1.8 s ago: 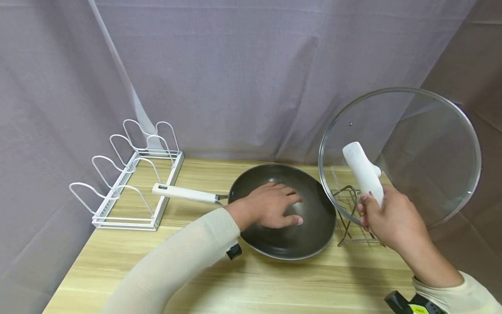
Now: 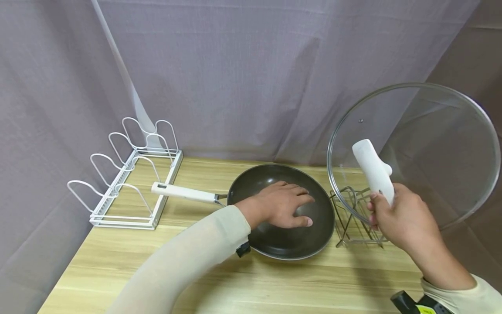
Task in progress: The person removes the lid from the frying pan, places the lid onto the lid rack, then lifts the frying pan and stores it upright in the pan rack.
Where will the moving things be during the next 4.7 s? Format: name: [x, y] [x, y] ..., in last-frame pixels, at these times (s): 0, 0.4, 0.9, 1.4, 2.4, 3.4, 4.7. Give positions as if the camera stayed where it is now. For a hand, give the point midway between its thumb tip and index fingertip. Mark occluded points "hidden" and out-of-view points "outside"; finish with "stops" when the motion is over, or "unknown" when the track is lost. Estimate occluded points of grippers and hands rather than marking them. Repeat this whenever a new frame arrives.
glass lid with white handle: [413, 160] [414, 160] [419, 158] [420, 155] [427, 152] [436, 151] [440, 156]
right hand: [379, 193] [380, 194] [384, 193] [385, 192] [392, 191] [401, 189] [403, 192]

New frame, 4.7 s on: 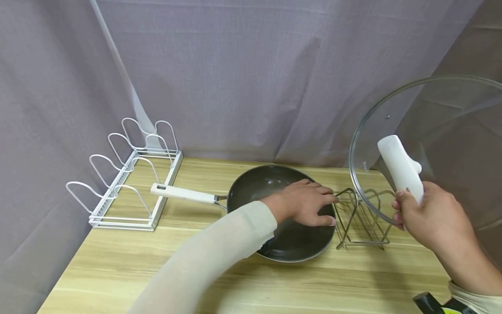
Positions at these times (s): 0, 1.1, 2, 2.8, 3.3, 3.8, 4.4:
glass lid with white handle: [442, 157] [440, 162] [442, 165] [437, 168] stops
left hand: [346, 210] [354, 209] [359, 209] [363, 209] [366, 210] stops

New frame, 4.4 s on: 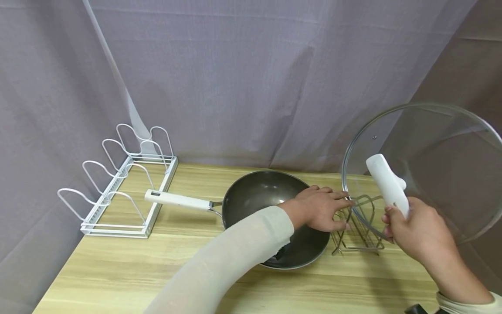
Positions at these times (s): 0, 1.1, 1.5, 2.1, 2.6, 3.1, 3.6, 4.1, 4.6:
glass lid with white handle: [426, 175] [423, 176] [422, 177] [420, 179] [418, 180] [417, 182] [414, 183] [410, 184] [408, 186]
right hand: [394, 207] [392, 209] [392, 210] [389, 212] [388, 213] [388, 213] [387, 213] [383, 215] [382, 216]

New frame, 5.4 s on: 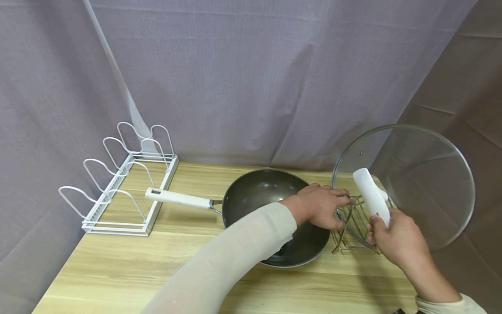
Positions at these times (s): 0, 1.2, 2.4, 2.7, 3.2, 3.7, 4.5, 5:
glass lid with white handle: [403, 189] [399, 192] [396, 195] [397, 196] [400, 198] [402, 199] stops

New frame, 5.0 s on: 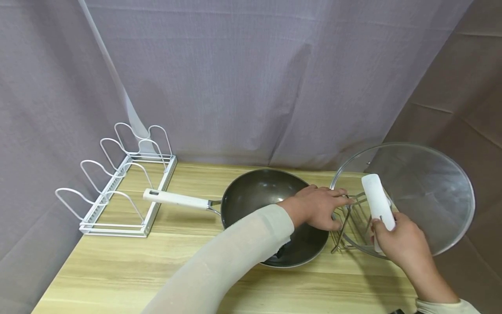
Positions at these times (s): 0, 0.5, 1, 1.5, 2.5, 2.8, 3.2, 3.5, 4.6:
left hand: [357, 212] [357, 212] [357, 212] [356, 211] [338, 209] [327, 208] [313, 208] [299, 207] [250, 206]
right hand: [385, 219] [393, 216] [393, 213] [392, 208] [356, 205] [346, 208] [331, 210] [327, 212] [316, 217]

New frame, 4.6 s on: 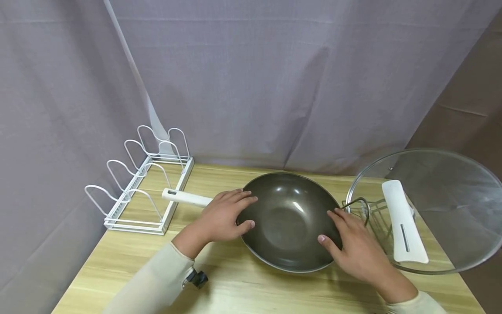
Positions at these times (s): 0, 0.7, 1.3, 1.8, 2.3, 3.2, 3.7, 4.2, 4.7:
left hand: [264, 208] [241, 206] [227, 204] [224, 203] [224, 205] [225, 206] [219, 206] stops
right hand: [332, 222] [331, 228] [335, 233] [336, 233] [336, 232] [334, 233] [328, 244] stops

